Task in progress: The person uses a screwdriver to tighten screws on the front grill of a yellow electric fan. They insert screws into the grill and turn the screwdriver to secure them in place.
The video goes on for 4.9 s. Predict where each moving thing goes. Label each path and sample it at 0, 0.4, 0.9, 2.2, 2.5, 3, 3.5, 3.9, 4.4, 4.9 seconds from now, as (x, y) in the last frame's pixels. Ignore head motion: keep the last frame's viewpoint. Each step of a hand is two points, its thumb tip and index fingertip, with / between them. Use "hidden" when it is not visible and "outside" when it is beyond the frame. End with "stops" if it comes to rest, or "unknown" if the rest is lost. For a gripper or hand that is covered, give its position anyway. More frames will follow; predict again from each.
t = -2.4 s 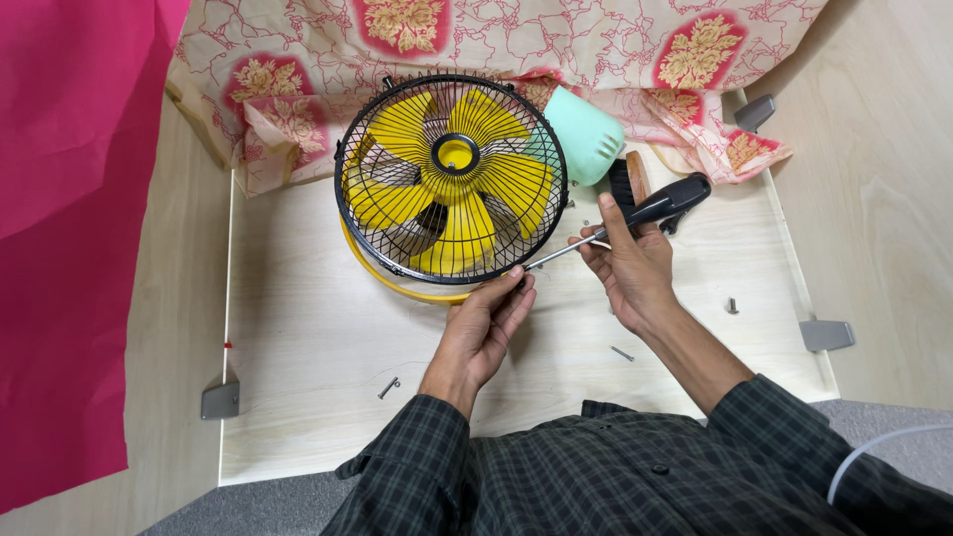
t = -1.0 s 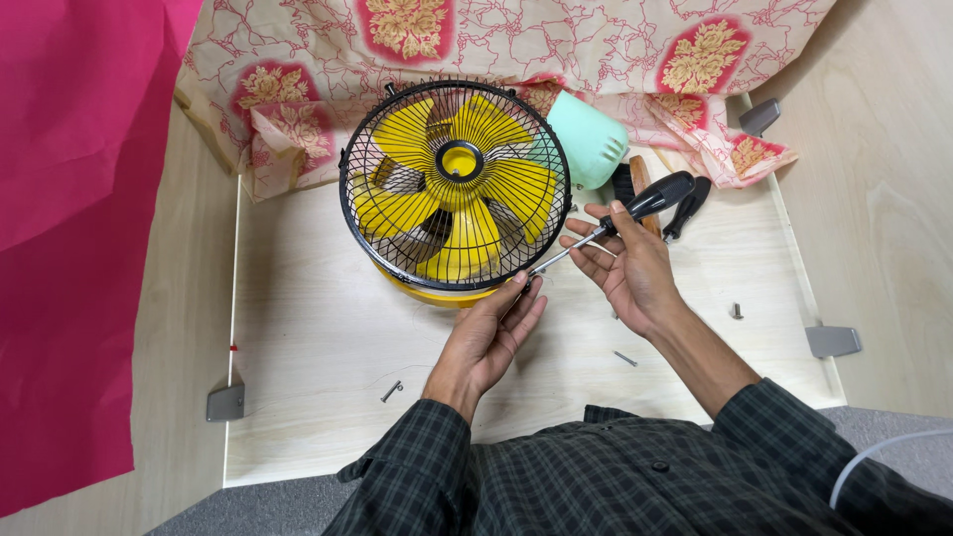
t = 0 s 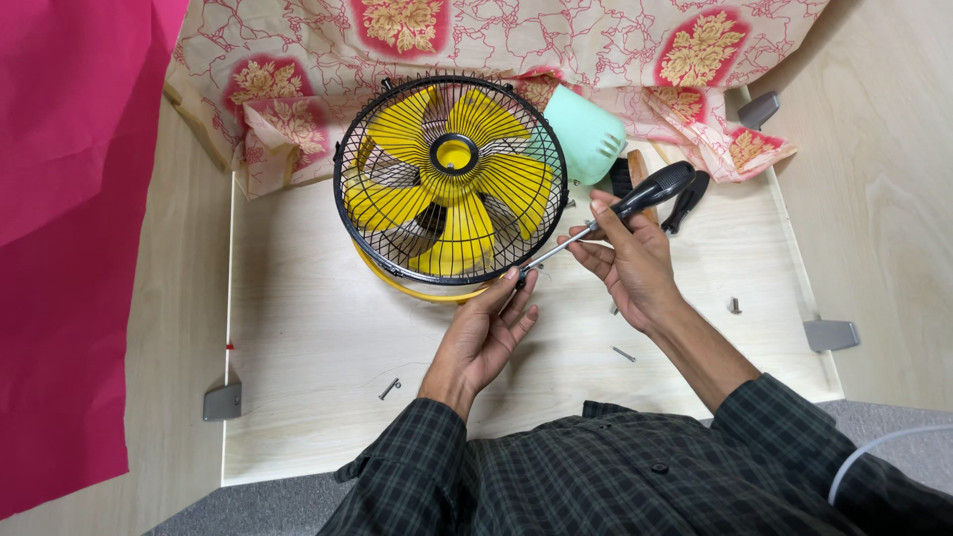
right hand: (603, 205)/(588, 206) (612, 207)/(592, 215) (614, 205)/(597, 206) (604, 197)/(601, 204) (625, 196)/(596, 194) (605, 197)/(601, 208) stops

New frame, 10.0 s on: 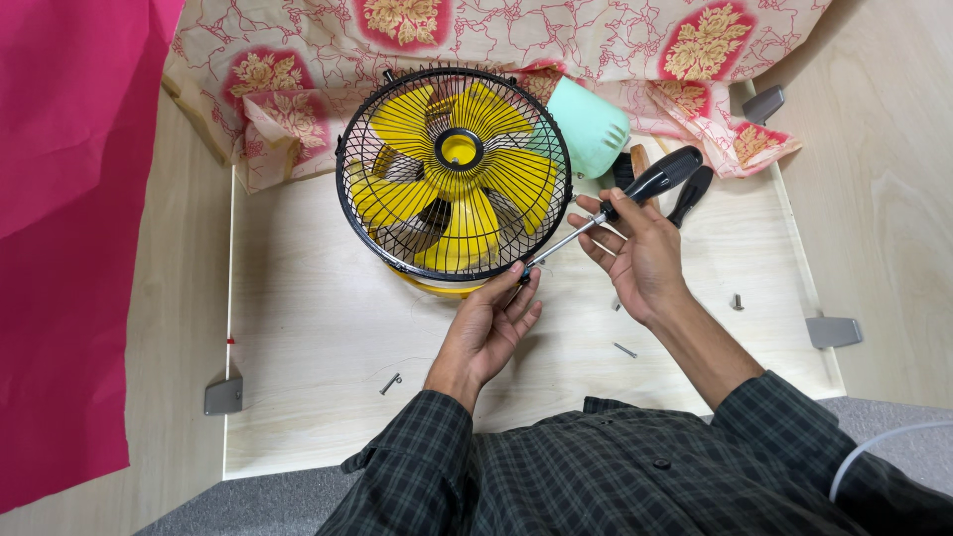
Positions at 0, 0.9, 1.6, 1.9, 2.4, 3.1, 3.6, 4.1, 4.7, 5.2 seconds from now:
large black-handled screwdriver: (616, 207) (621, 217) (656, 219) (599, 243) (590, 250) (590, 247) (587, 250) (590, 248) (591, 247) (651, 205)
left hand: (518, 271)/(523, 267) (517, 271)/(523, 267) (520, 269)/(526, 261) (518, 265)/(527, 273) (516, 277)/(521, 271) (520, 276)/(519, 270) (522, 272)/(517, 268) (524, 272)/(522, 268) (525, 263)/(519, 261) (532, 247)/(528, 245)
right hand: (621, 194)/(608, 196) (614, 194)/(608, 204) (659, 196)/(648, 211) (560, 239)/(582, 244) (540, 251)/(573, 251) (543, 257)/(575, 257) (539, 258)/(571, 258) (556, 246)/(572, 258) (552, 243)/(573, 253) (671, 169)/(636, 203)

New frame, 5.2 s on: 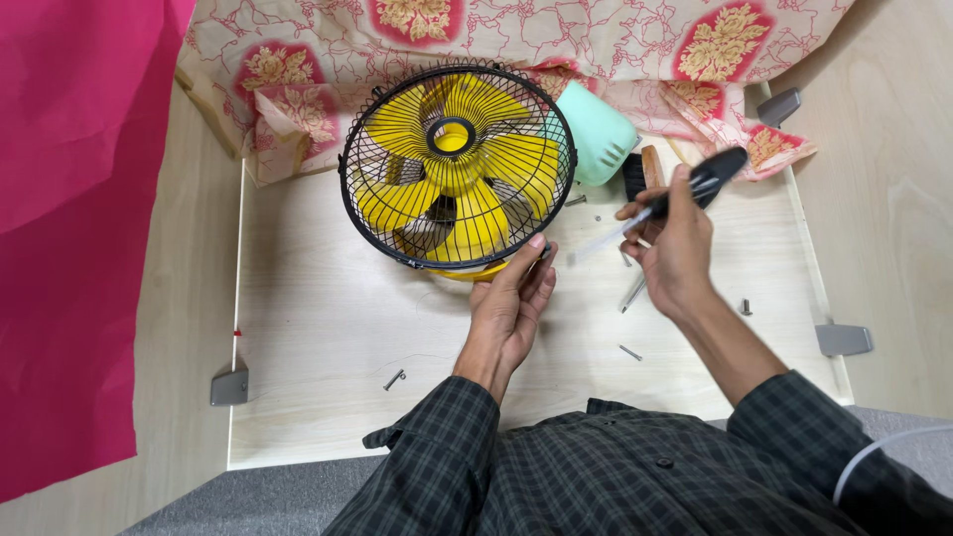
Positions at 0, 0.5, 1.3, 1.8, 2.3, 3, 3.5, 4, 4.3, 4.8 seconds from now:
large black-handled screwdriver: (660, 205) (643, 186) (637, 198) (635, 205) (639, 171) (572, 70) (552, 77) (561, 71) (562, 71) (552, 77)
left hand: (538, 246)/(534, 244) (538, 251)/(534, 249) (535, 254)/(535, 252) (537, 264)/(497, 274) (518, 282)/(476, 287) (459, 292)/(447, 277) (440, 290)/(427, 277) (441, 291)/(431, 279) (444, 289)/(432, 277) (431, 293)/(415, 278)
right hand: (682, 170)/(644, 203) (659, 155)/(629, 185) (649, 167)/(628, 194) (645, 177)/(621, 202) (619, 151)/(625, 169) (543, 71)/(528, 70) (521, 51)/(540, 63) (509, 53)/(508, 62) (505, 52)/(526, 55) (500, 58)/(500, 74)

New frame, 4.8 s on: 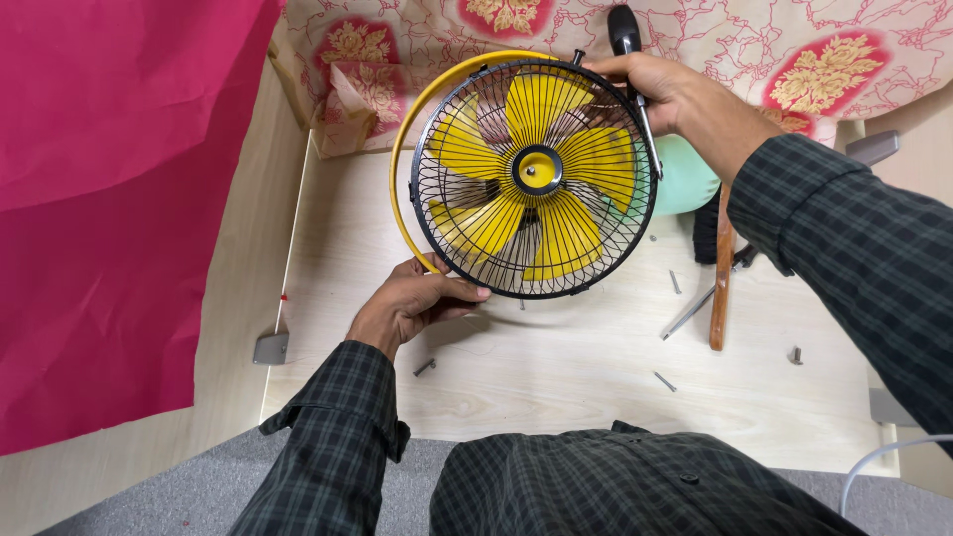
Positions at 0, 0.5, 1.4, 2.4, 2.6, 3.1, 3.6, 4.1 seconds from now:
large black-handled screwdriver: (637, 89) (645, 83) (646, 73) (686, 241) (653, 305) (631, 318) (645, 314) (649, 310)
left hand: (480, 293)/(465, 275) (481, 285)/(472, 265) (486, 283)/(461, 258) (548, 291)/(517, 273) (548, 294)/(513, 277) (563, 292)/(546, 284) (568, 279)/(563, 282) (563, 284)/(562, 280)
right hand: (586, 64)/(583, 80) (604, 67)/(605, 74) (599, 52)/(601, 62) (647, 202)/(654, 215) (603, 279)/(616, 288) (579, 305)/(625, 314) (591, 290)/(631, 314) (602, 279)/(640, 301)

